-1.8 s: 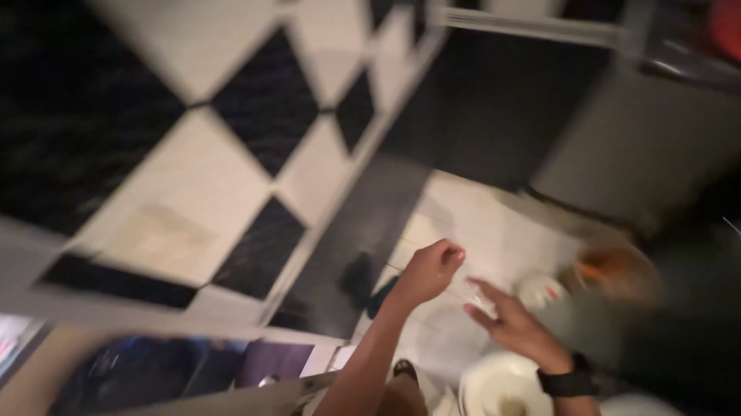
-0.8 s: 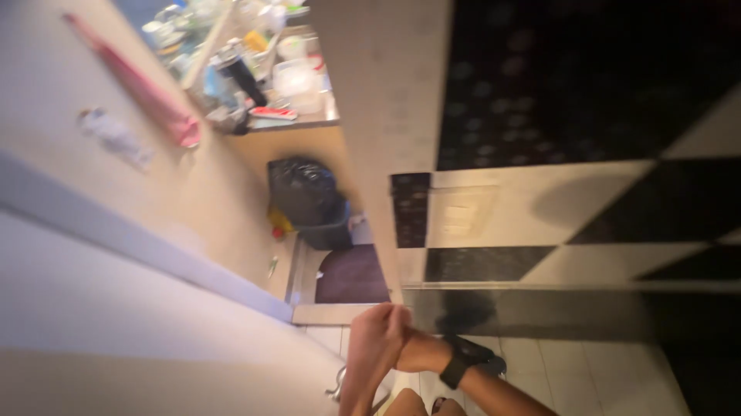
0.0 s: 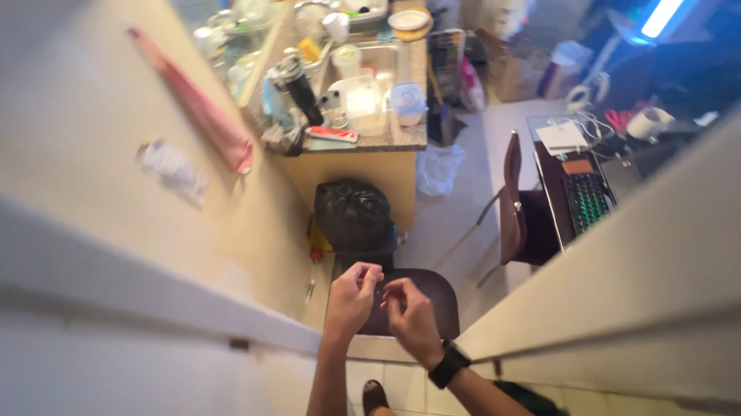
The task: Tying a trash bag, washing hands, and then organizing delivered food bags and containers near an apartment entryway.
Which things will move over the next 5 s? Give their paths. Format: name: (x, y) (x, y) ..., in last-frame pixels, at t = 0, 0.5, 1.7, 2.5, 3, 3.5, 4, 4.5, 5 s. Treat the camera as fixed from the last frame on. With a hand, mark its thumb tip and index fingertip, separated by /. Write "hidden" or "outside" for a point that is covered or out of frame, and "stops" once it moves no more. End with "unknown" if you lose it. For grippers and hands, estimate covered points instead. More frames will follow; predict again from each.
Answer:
left hand: (376, 270)/(377, 270) (437, 181)/(438, 187) (506, 48)/(507, 61) (574, 15)/(565, 28) outside outside outside outside outside
right hand: (389, 294)/(386, 289) (437, 204)/(443, 200) (501, 63)/(502, 59) (564, 11)/(564, 12) outside outside outside outside outside

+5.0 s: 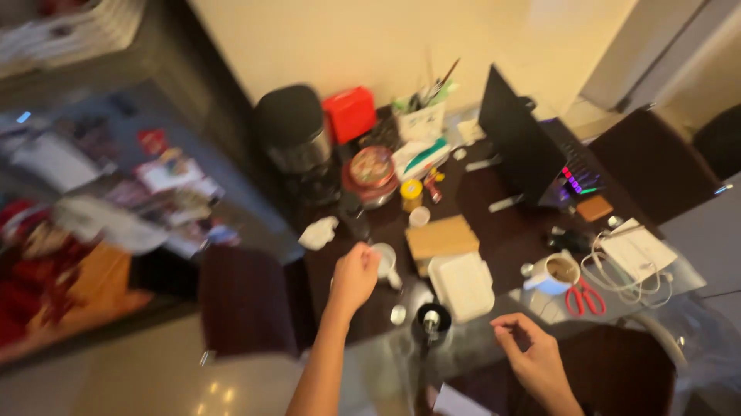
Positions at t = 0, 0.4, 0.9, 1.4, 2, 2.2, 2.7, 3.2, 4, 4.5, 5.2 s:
white paper towel sheet: hidden (421, 145) (413, 106) (340, 266) (331, 312) (353, 280) (310, 330) (317, 345) (280, 302) (304, 248) (299, 274)
left hand: (378, 253)/(372, 256) (416, 153)/(405, 132) (411, 106)/(407, 108) (340, 239)/(349, 255) (306, 320)/(323, 289) (314, 360)/(337, 333) (308, 322)/(326, 312) (308, 329)/(328, 316) (289, 279)/(308, 282) (308, 229)/(303, 215) (297, 257)/(305, 253)
right hand: (498, 330)/(496, 326) (494, 259)/(493, 256) (450, 218)/(449, 208) (366, 251)/(358, 244) (370, 285)/(354, 288) (372, 268)/(356, 276) (264, 349)/(288, 305) (324, 297)/(280, 299) (255, 272)/(267, 254) (289, 294)/(297, 283) (331, 284)/(335, 273)

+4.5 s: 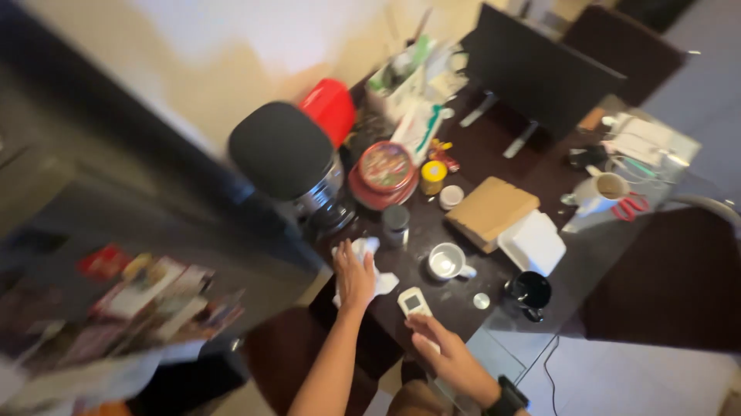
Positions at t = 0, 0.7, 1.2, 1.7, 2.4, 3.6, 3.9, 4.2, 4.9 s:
white clamshell takeout container: (533, 243) (533, 243) (534, 246) (557, 243) (561, 206) (663, 257) (714, 282) outside outside
brown cardboard food box: (491, 211) (491, 211) (491, 211) (496, 204) (515, 200) (631, 215) (689, 233) outside outside
small white sauce cup: (450, 196) (450, 196) (450, 196) (450, 196) (450, 196) (462, 195) (524, 195) (714, 215) outside
white paper towel sheet: (370, 277) (395, 309) (502, 218) (502, 244) (507, 242) (430, 223) (477, 217) (639, 220) outside
left hand: (366, 256)/(348, 243) (382, 293)/(385, 284) (508, 210)/(488, 212) (502, 220)/(471, 231) (515, 224)/(485, 220) (464, 207)/(455, 186) (517, 210)/(512, 181) (682, 234)/(690, 197) outside
right hand: (417, 340)/(410, 321) (469, 306)/(462, 291) (529, 251)/(558, 198) (566, 249)/(569, 218) (578, 207)/(566, 196) (704, 254)/(675, 239) outside/(729, 269) outside outside

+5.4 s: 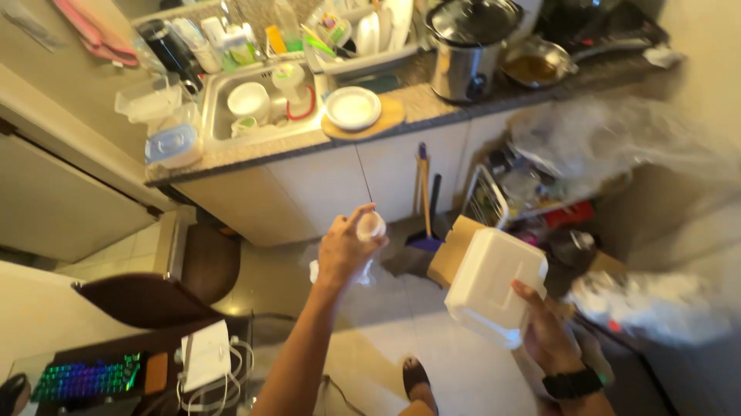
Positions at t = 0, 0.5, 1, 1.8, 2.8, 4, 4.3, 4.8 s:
white clamshell takeout container: (497, 285) (452, 177) (388, 141) (287, 134) (331, 155) (512, 386) (565, 387) (547, 402)
brown cardboard food box: (457, 250) (419, 155) (365, 123) (290, 114) (325, 130) (479, 338) (509, 390) (565, 346)
small white sauce cup: (369, 225) (312, 117) (305, 105) (293, 90) (293, 90) hidden hidden hidden
white paper towel sheet: (359, 273) (283, 157) (275, 135) (241, 144) (229, 120) hidden hidden hidden
left hand: (386, 239)/(372, 206) (324, 135)/(309, 113) (318, 131)/(311, 108) (261, 140)/(251, 130) (318, 148)/(329, 148) (515, 333)/(512, 354) (533, 360)/(551, 378) (567, 343)/(588, 344)
right hand: (517, 286)/(507, 271) (465, 165)/(458, 164) (397, 131)/(400, 136) (296, 147)/(306, 123) (338, 148)/(348, 150) (536, 400)/(555, 399) (585, 406)/(587, 400) outside/(555, 409)

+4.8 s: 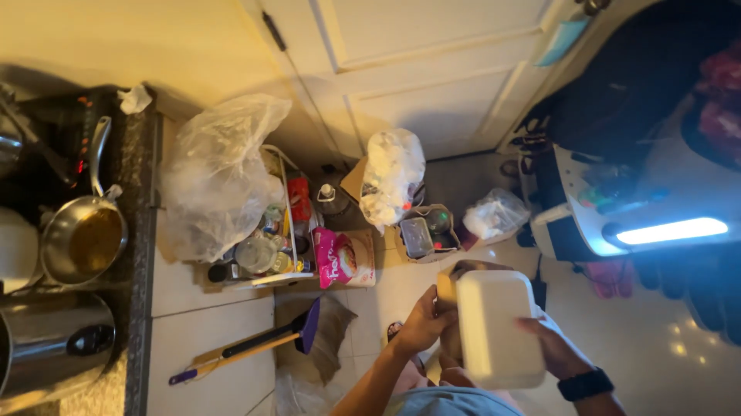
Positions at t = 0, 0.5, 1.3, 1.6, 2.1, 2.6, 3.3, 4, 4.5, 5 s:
white clamshell takeout container: (500, 329) (507, 315) (520, 314) (498, 306) (453, 258) (467, 230) (471, 212) (490, 230) (435, 240) (417, 236)
brown cardboard food box: (452, 303) hidden hidden hidden (464, 302) (417, 239) (421, 227) (422, 234) (431, 232) (440, 230)
left hand: (454, 316)/(454, 294) (502, 310)/(496, 298) (517, 325)/(509, 305) (508, 340)/(496, 318) (455, 283)/(442, 267) (404, 256)/(402, 246) (415, 241)/(402, 233) (418, 256)/(419, 243) (417, 247)/(412, 234) (421, 245)/(401, 239)
right hand: (518, 322)/(504, 319) (531, 303)/(512, 290) (545, 304)/(523, 293) (524, 290)/(502, 283) (464, 251)/(456, 253) (462, 220)/(459, 215) (469, 218)/(471, 206) (505, 228)/(496, 223) (446, 231)/(442, 235) (474, 216)/(480, 214)

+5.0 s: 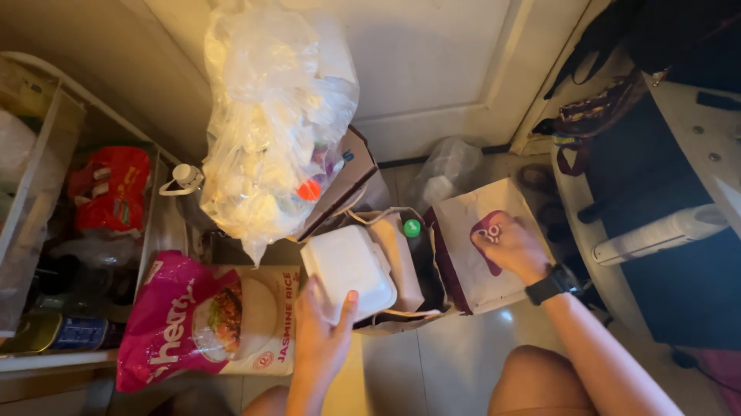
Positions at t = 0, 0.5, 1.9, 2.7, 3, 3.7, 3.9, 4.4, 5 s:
Bonchon paper bag: (486, 246) (507, 239) (555, 276) (544, 284) stops
small clear plastic bag with white contents: (446, 172) (446, 172) (446, 172) (446, 172) (453, 169) (490, 190) (482, 197) (553, 147) (574, 269)
left hand: (351, 297)/(312, 279) (506, 286)/(467, 263) (512, 263)/(492, 256) (483, 351)/(474, 346) (460, 358)/(451, 345) (441, 347)/(440, 330) (438, 345)/(436, 329) (437, 346)/(440, 324) (398, 360)/(404, 346)
right hand: (475, 238)/(488, 237) (511, 251)/(535, 241) (571, 319)/(614, 301) (433, 205)/(430, 191) (429, 213)/(420, 190) (469, 198)/(472, 192) (482, 185)/(484, 179) (575, 162)/(590, 144) (611, 292)/(617, 276)

